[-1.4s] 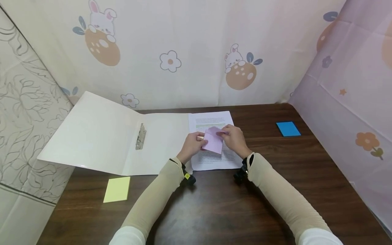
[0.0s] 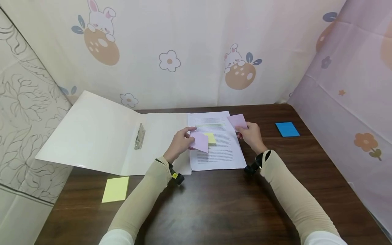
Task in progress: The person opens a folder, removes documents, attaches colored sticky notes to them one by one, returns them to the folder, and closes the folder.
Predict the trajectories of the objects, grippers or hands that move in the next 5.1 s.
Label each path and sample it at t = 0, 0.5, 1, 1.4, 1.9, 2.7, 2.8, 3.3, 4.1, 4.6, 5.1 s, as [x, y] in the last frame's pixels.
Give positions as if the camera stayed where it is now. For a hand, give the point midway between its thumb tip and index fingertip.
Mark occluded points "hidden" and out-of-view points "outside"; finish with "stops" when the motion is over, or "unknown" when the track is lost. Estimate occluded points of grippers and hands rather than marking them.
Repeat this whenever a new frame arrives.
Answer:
purple sticky note pad: [199, 142] [195, 144] [189, 148] [180, 152] [172, 162] [160, 180] [160, 181] [157, 185] [148, 190] [142, 193] [145, 193]
single purple sticky note: [238, 122] [236, 125] [237, 127] [237, 127] [237, 128] [237, 130] [236, 130] stops
left hand: [200, 135] [195, 139] [188, 142] [178, 146] [171, 155] [158, 176] [158, 178] [147, 188] [140, 191] [135, 191] [151, 173]
right hand: [244, 127] [242, 130] [243, 131] [243, 131] [244, 132] [243, 135] stops

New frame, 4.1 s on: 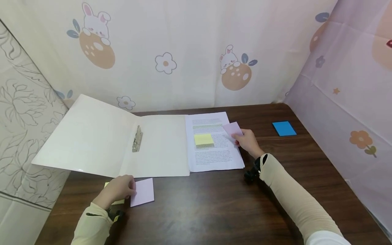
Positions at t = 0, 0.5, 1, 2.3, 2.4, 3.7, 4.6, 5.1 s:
purple sticky note pad: [142, 192] [136, 194] stops
single purple sticky note: [233, 130] [232, 130] [231, 132] [230, 132] [229, 132] [226, 131] [224, 133] [222, 134]
left hand: [138, 194] [132, 194] [149, 175] [164, 162] [165, 161] [180, 150] [191, 143] [196, 142]
right hand: [239, 135] [240, 134] [238, 135] [237, 136] [236, 136] [233, 136] [232, 138] [231, 138]

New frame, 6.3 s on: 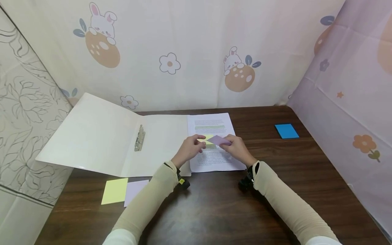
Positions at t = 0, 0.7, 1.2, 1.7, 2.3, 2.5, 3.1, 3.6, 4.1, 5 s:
left hand: [211, 141] [214, 142] [213, 142] [213, 143] [215, 142] [216, 142] [219, 138] [221, 140] stops
right hand: [226, 146] [223, 147] [220, 148] [226, 141] [228, 139] [230, 138] [234, 133] [235, 135] [234, 137] [236, 138]

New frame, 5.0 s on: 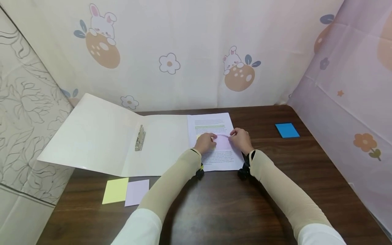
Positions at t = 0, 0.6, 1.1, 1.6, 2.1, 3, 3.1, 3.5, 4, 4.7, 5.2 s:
left hand: [222, 141] [222, 139] [222, 140] [221, 140] [221, 143] [221, 145] [221, 144] [221, 145] [220, 141] [218, 149] [223, 166]
right hand: [236, 137] [223, 142] [224, 140] [230, 139] [232, 140] [232, 140] [232, 140] [232, 139] [233, 140] [239, 139] [242, 142]

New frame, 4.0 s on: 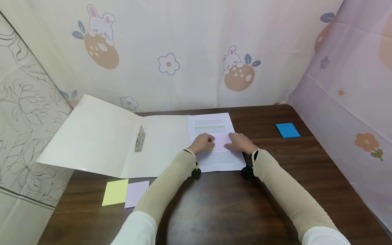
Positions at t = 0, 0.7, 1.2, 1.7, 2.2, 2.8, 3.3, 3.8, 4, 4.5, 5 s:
printed page with yellow-green highlighting: [216, 142] [216, 142] [216, 142] [216, 142] [215, 141] [215, 140] [211, 133] [195, 125] [184, 124] [165, 129] [164, 137]
left hand: [220, 141] [218, 150] [223, 166] [223, 168] [222, 166] [219, 166] [213, 151] [191, 144] [182, 145] [164, 155] [162, 158]
right hand: [233, 140] [239, 139] [243, 142] [245, 144] [248, 142] [249, 143] [248, 141] [246, 144] stops

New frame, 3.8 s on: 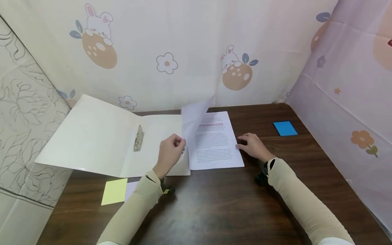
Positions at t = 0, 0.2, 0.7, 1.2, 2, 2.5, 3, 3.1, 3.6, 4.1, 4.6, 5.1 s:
printed page with yellow-green highlighting: [194, 124] [183, 123] [163, 128] [163, 136] stops
left hand: [190, 142] [181, 143] [163, 154] [161, 157] [196, 150] [204, 151] [205, 154] [206, 155] [205, 160] stops
right hand: [244, 142] [244, 143] [244, 143] [243, 144] [243, 147] [240, 147] [236, 148] [236, 147] [236, 147] [234, 143] [238, 135] [244, 129]

